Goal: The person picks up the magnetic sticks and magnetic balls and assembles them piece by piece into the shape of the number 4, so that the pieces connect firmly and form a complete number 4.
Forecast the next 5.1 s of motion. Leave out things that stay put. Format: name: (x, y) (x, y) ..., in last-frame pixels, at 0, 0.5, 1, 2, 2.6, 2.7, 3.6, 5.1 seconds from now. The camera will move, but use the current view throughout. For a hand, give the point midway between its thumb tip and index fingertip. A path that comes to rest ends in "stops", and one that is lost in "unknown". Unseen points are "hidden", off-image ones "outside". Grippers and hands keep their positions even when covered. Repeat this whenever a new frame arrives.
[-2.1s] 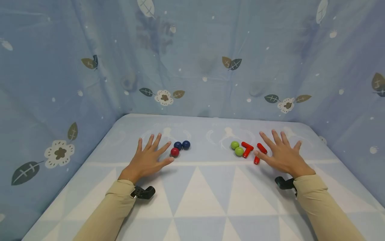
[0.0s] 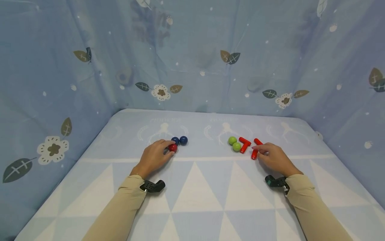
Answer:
red magnetic ball: (173, 148) (174, 148) (175, 149) (185, 150) (193, 149) (194, 150) (192, 150) (196, 154)
red magnetic stick: (254, 154) (255, 155) (254, 155) (246, 151) (243, 148) (242, 147) (221, 140) (208, 155)
left hand: (172, 148) (173, 148) (174, 150) (184, 151) (194, 149) (194, 149) (193, 151) (197, 154)
right hand: (254, 153) (253, 156) (252, 157) (245, 153) (238, 149) (237, 148) (217, 143) (204, 157)

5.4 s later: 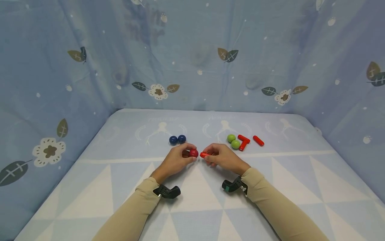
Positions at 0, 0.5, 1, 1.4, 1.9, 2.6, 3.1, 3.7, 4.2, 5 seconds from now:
right hand: (202, 157) (201, 159) (201, 159) (202, 157) (203, 156) (206, 155) (216, 147) (235, 138) (237, 140) (235, 142)

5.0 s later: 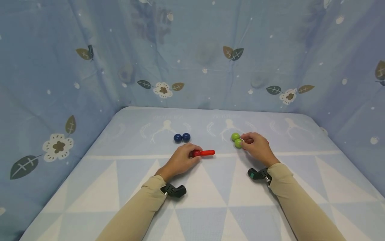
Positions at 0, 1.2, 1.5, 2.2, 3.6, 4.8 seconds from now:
green magnetic ball: (238, 143) (239, 144) (239, 145) (240, 139) (234, 142) (228, 147)
right hand: (239, 141) (238, 143) (238, 144) (239, 138) (232, 141) (224, 145)

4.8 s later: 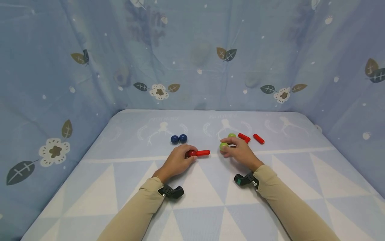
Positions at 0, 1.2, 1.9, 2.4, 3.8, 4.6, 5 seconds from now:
green magnetic ball: (224, 147) (218, 151) (216, 153) (215, 153) (216, 150) stops
right hand: (220, 145) (214, 150) (212, 151) (211, 151) (214, 150) (216, 148) (217, 149)

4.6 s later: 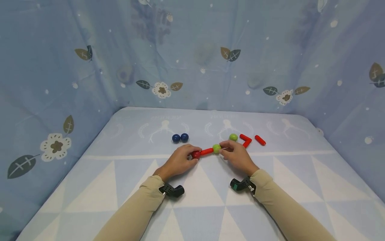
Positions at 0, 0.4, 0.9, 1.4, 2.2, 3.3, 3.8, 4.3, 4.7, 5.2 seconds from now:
red magnetic stick: (206, 151) (207, 152) (207, 151) (205, 148) (202, 146) stops
green magnetic ball: (217, 149) (217, 148) (216, 146) (212, 142) (204, 140) stops
right hand: (218, 148) (219, 149) (217, 147) (211, 142) (205, 138) (217, 142) (234, 135) (253, 131) (261, 132) (262, 136)

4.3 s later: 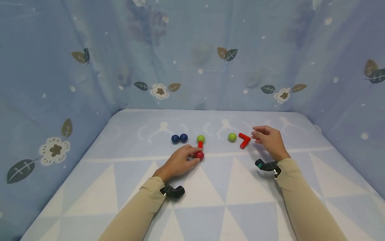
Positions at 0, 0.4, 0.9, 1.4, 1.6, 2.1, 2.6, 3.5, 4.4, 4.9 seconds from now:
red magnetic stick: (259, 139) (259, 139) (259, 139) (258, 138) (259, 138) (260, 136) (261, 135) (261, 134) (254, 131) (248, 132)
right hand: (251, 130) (259, 131) (260, 135) (260, 138) (259, 139) (259, 137) (261, 135) (258, 133) (251, 130) (244, 132)

